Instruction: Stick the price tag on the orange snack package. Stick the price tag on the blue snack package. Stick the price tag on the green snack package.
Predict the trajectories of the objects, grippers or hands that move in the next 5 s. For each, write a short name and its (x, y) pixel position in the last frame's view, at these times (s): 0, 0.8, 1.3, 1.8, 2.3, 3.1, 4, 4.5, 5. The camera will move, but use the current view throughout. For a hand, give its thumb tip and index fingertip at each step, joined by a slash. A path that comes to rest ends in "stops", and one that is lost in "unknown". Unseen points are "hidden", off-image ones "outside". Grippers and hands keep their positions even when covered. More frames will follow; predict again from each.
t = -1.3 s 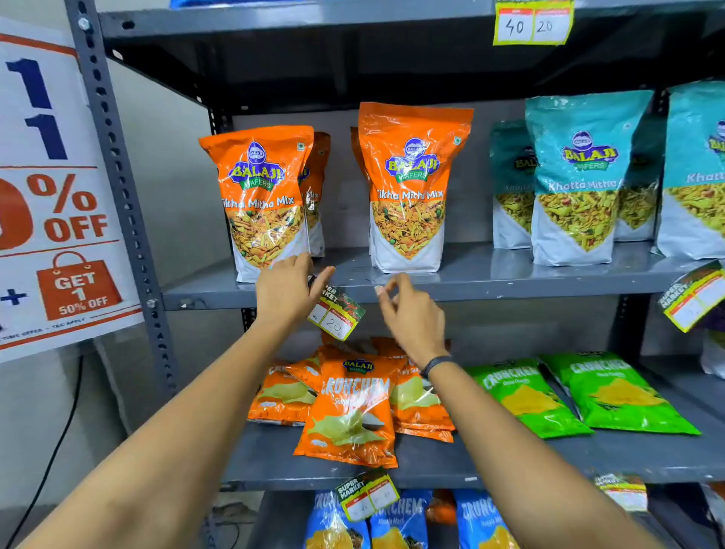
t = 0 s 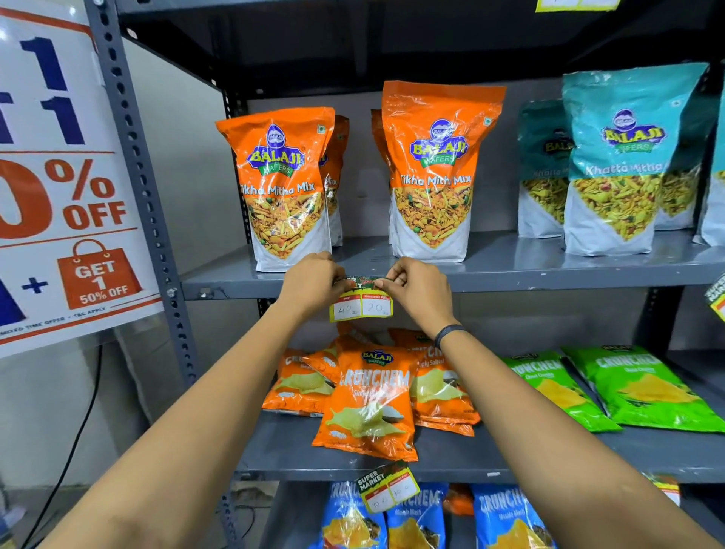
yellow supermarket price tag: (717, 297) (717, 297) outside outside (716, 303) (709, 300) stops
yellow supermarket price tag: (666, 488) (666, 488) (666, 488) (666, 488) (666, 488) (666, 488) (677, 501) (656, 499) (663, 490)
left hand: (353, 277)/(338, 280) (519, 278)/(498, 286) outside/(705, 310) outside (723, 276)/(690, 297) outside/(675, 336) (665, 475)/(640, 498) (636, 483)/(613, 492) (646, 468)/(618, 477)
right hand: (376, 280)/(389, 283) (560, 258)/(563, 254) outside outside outside outside (666, 473)/(674, 475) (674, 484)/(679, 489) (676, 473)/(681, 475)

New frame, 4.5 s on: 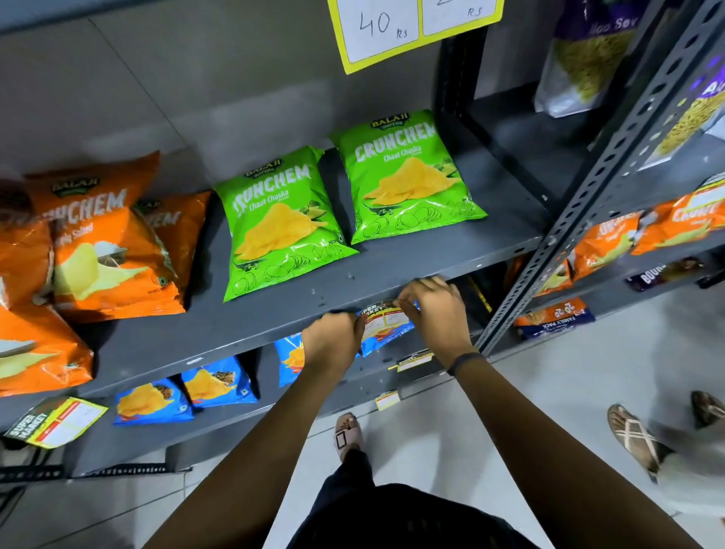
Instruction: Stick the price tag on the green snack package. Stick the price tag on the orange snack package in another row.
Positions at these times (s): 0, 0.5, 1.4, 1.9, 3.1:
left hand: (364, 311)/(348, 321) (372, 295)/(351, 306) (35, 474)/(41, 477) (13, 425)/outside (15, 418)/(2, 428)
right hand: (399, 302)/(405, 305) (401, 291)/(406, 293) (106, 403)/(103, 392) (43, 393)/(57, 387) (51, 406)/(80, 397)

